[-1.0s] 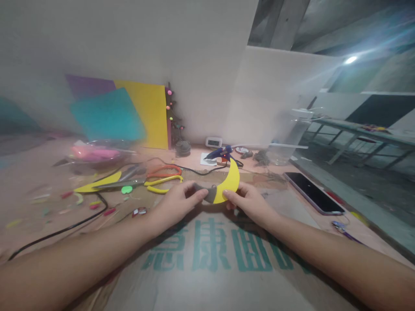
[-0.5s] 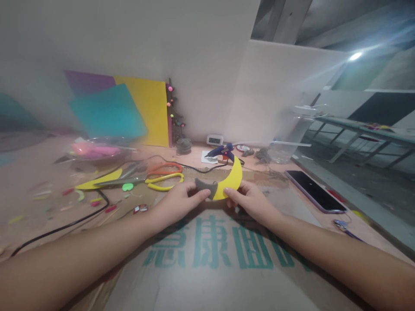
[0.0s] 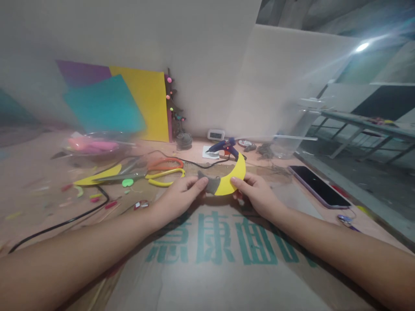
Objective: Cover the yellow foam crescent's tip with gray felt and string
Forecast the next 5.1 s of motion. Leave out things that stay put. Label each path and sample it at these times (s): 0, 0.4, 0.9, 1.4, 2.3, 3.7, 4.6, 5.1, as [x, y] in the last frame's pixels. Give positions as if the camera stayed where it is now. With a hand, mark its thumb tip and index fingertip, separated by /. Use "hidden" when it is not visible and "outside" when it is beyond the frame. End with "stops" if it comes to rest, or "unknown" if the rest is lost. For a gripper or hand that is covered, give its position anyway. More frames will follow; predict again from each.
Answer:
yellow foam crescent with gray tip: [231, 182] [231, 181] [230, 185] [230, 182] [235, 209] [233, 203] [219, 167] [219, 185]
gray string: hidden hidden hidden hidden [238, 236] [237, 227] [232, 193] [221, 214]
left hand: [208, 178]/[203, 196] [211, 183]/[203, 195] [206, 182]/[206, 167] [204, 175]/[199, 181] [213, 192]/[206, 197] [213, 188]/[205, 194] [196, 168]/[193, 174] [200, 174]/[199, 176]
right hand: [229, 178]/[228, 184] [232, 175]/[229, 182] [234, 174]/[230, 185] [245, 169]/[239, 180] [228, 188]/[228, 193] [221, 197]/[227, 202] [229, 181]/[228, 194] [223, 231]/[224, 220]

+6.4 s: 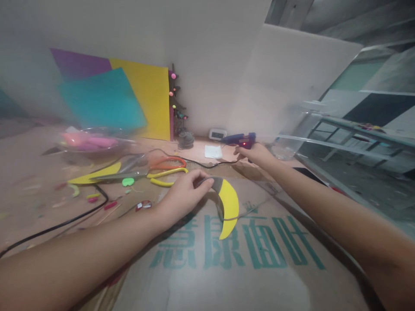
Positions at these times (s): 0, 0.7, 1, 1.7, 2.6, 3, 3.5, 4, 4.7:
blue hot glue gun: [241, 140] [265, 189] [258, 196] [256, 198] [257, 195] [257, 195] [258, 194] [258, 192] [261, 185]
right hand: [237, 150]/[236, 153] [253, 191]/[255, 194] [247, 200]/[252, 200] [244, 202]/[253, 202] unknown

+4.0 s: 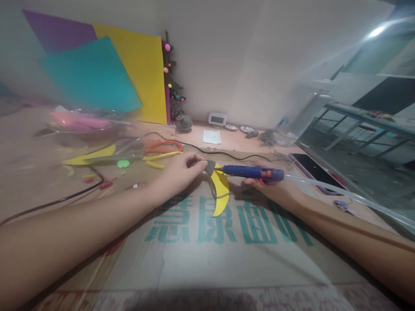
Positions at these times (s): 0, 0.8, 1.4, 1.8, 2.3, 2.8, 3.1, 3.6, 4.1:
blue hot glue gun: [254, 174] [258, 167] [261, 162] [277, 138] [233, 124] [225, 129] stops
gray string: [228, 194] [228, 194] [228, 194] [228, 194] [228, 194] [228, 194] [228, 194] [232, 175] [228, 168]

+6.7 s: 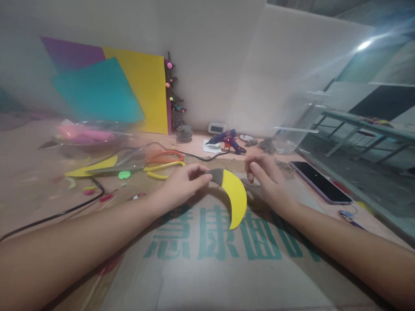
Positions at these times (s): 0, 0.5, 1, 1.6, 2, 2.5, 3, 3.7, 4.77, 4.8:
yellow foam crescent with gray tip: [236, 191] [236, 197] [236, 202] [237, 199] [238, 196] [238, 209] [238, 213] [238, 214] stops
gray string: [244, 179] hidden hidden [236, 181] [239, 179] [229, 187] [228, 189] [228, 189] [228, 195] [228, 195]
left hand: [214, 176]/[210, 179] [219, 185]/[215, 188] [219, 190]/[221, 186] [217, 181]/[208, 195] [216, 182]/[210, 191] [219, 190]/[214, 199] [220, 193]/[215, 200] [219, 193]/[216, 200] [222, 198]/[221, 203] [222, 198]/[221, 203]
right hand: [250, 166]/[243, 166] [231, 186]/[242, 199] [231, 190]/[241, 204] [242, 174]/[238, 185] [240, 175]/[234, 173] [232, 189]/[232, 185] [230, 193]/[231, 187] [231, 193]/[231, 188] [229, 192]/[230, 196] [230, 191]/[230, 196]

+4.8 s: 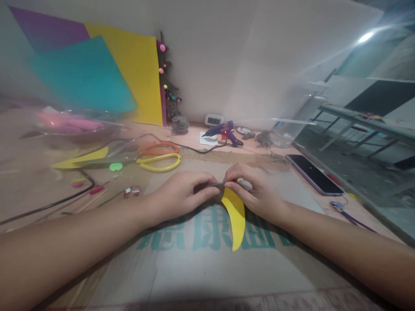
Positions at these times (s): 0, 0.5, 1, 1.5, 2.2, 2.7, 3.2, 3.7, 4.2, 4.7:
yellow foam crescent with gray tip: [234, 208] [232, 188] [231, 179] [230, 172] [221, 182] [218, 178] [212, 183] [196, 162] [201, 174] [202, 206]
gray string: [224, 186] hidden hidden hidden [221, 178] [226, 180] [247, 185] [235, 175] [283, 154] [258, 179]
left hand: [218, 190]/[217, 195] [212, 173]/[205, 183] [212, 170]/[205, 181] [209, 169]/[205, 180] [207, 164]/[205, 165] [201, 162]/[204, 156] [199, 157]/[203, 153] [189, 152]/[196, 146] [194, 153]/[201, 149] [203, 167]/[207, 170]
right hand: [226, 183]/[226, 188] [228, 177]/[230, 180] [230, 173]/[234, 185] [230, 172]/[231, 181] [237, 178]/[224, 176] [234, 168]/[231, 157] [280, 157]/[274, 154] [269, 188]/[262, 183] [303, 133]/[296, 146] [290, 158]/[271, 159]

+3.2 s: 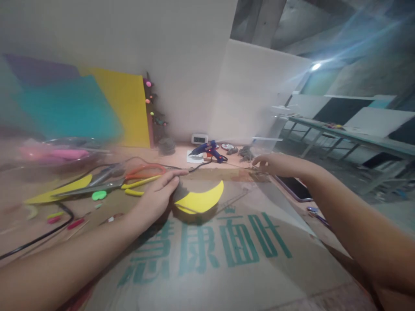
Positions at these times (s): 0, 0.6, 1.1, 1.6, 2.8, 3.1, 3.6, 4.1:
yellow foam crescent with gray tip: [196, 202] [181, 182] [185, 195] [187, 227] [196, 228] [196, 228] [197, 223] [195, 193]
gray string: [233, 199] [219, 191] [257, 169] [240, 193] [221, 178] [225, 185] [238, 197] [231, 200]
left hand: [184, 178]/[187, 173] [174, 173]/[181, 167] [178, 174]/[185, 170] [188, 187]/[192, 189] [187, 160]/[182, 177] [209, 172]/[213, 180] [194, 200]/[203, 197] [179, 204]/[179, 200]
right hand: [259, 169]/[254, 167] [249, 201]/[244, 196] [270, 150]/[267, 161] [264, 171]/[249, 174] [268, 163]/[271, 167] [260, 160]/[258, 161] [251, 178]/[246, 181] [258, 158]/[251, 153]

